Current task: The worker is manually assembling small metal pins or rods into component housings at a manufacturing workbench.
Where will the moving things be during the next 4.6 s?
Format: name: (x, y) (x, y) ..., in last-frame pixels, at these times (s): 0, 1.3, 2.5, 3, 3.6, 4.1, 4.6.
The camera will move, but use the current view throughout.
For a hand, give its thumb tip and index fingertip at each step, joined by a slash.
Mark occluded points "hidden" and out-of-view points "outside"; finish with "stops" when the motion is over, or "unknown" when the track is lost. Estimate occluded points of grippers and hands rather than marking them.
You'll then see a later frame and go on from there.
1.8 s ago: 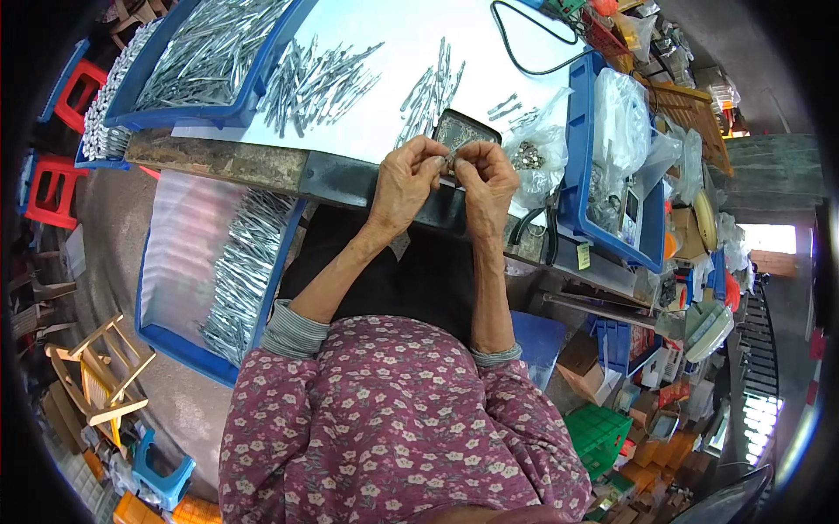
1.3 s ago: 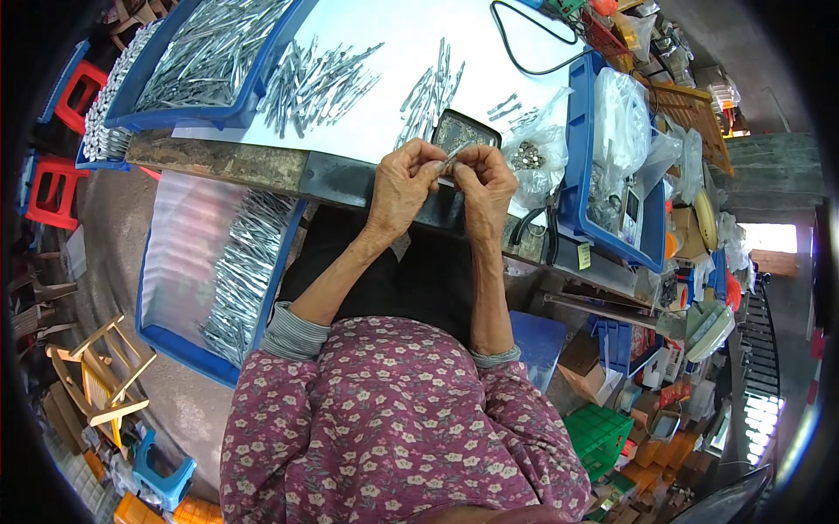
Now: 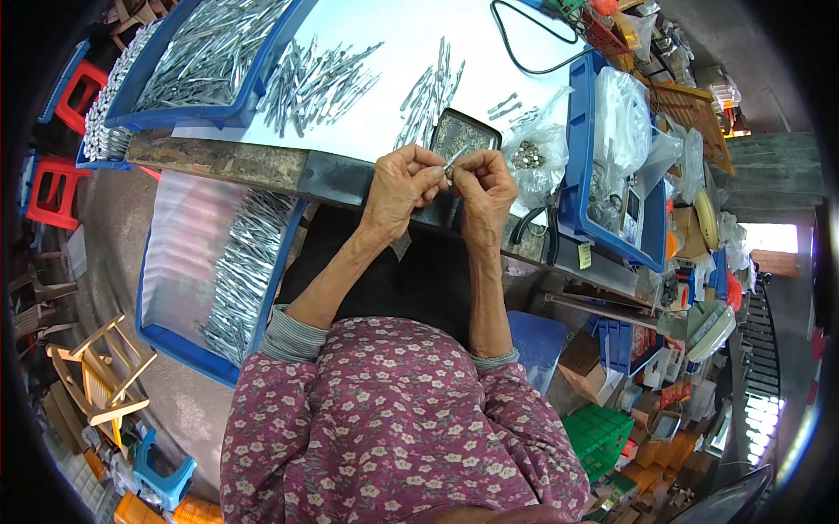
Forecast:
right hand: (459, 169)/(465, 166) (458, 163)/(469, 160) (457, 166)/(468, 163) (462, 170)/(469, 162) (470, 152)/(469, 143) (515, 154)/(511, 148) (531, 159)/(534, 151)

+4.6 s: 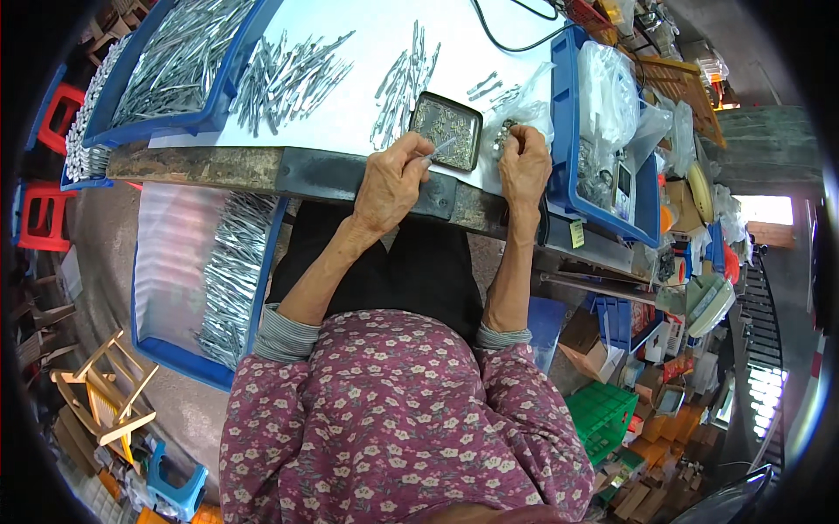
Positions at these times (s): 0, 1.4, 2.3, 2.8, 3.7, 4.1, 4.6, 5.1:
slim silver metal strip: (439, 148) (431, 142) (429, 147) (433, 146) (425, 143) stops
right hand: (514, 137)/(517, 130) (504, 137)/(509, 136) (504, 142)/(510, 139) (501, 139)/(506, 138) (438, 148)/(439, 140) (431, 150)/(437, 140) (429, 145)/(436, 140) unknown

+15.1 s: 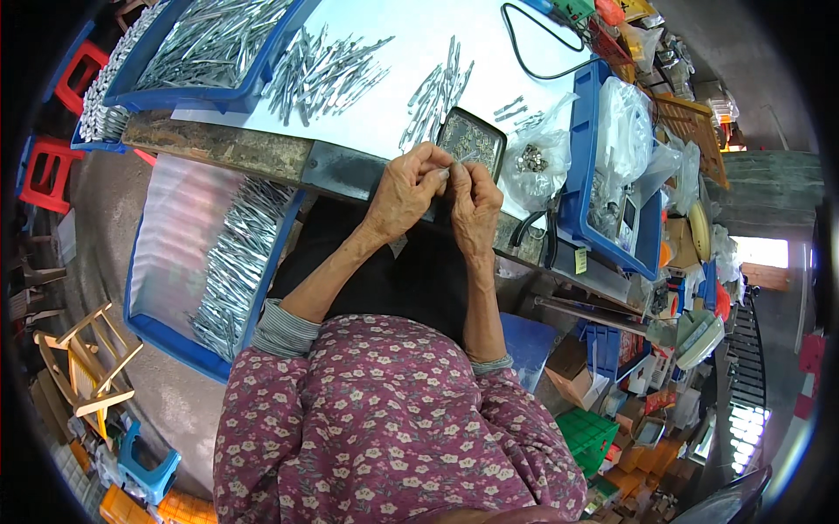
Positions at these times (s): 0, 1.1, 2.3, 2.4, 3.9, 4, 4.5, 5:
left hand: (441, 175)/(448, 167) (440, 175)/(447, 169) (442, 177)/(447, 171) (442, 177)/(447, 171) (438, 163)/(445, 159) stops
right hand: (457, 169)/(451, 176) (458, 171)/(453, 177) (457, 174)/(454, 177) (457, 174)/(454, 177) (454, 158)/(450, 165) (460, 153)/(452, 161) (462, 146)/(449, 143) (453, 147)/(469, 128)

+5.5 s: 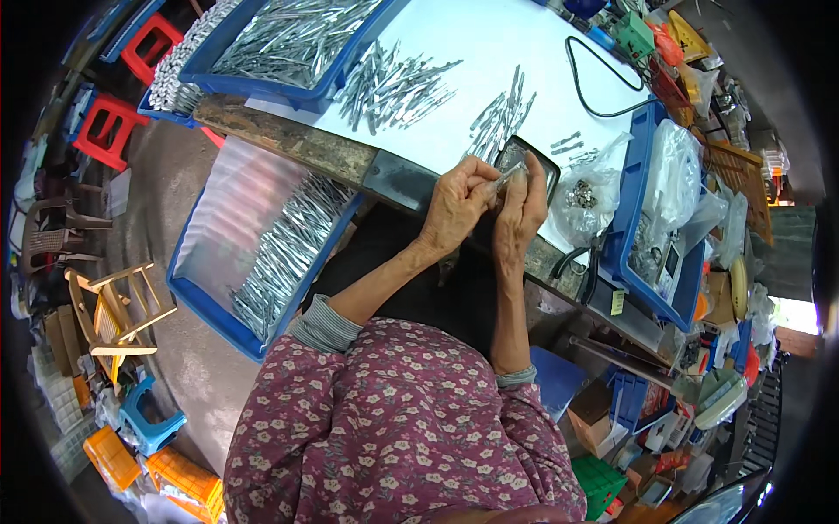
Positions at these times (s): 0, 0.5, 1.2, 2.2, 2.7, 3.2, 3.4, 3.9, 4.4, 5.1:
slim silver metal strip: (506, 176) (399, 185) (407, 180) hidden hidden hidden hidden hidden hidden hidden
slim silver metal strip: hidden hidden hidden hidden hidden hidden (488, 103) (477, 103) (476, 113) (513, 169)
left hand: (492, 183)/(494, 183) (386, 197)/(387, 190) (393, 193)/(394, 188) (471, 100)/(475, 92) (481, 107)/(479, 100) (475, 107)/(475, 101) (474, 103)/(472, 99) (459, 112)/(454, 104) (454, 121)/(454, 116) (508, 173)/(511, 172)
right hand: (521, 175)/(525, 160) (506, 208)/(511, 190) (494, 206)/(501, 189) (488, 214)/(494, 196) (524, 188)/(527, 177) (515, 181)/(524, 175) (518, 182)/(524, 178) (526, 181)/(529, 182) (530, 178)/(524, 181) (530, 180)/(530, 173)

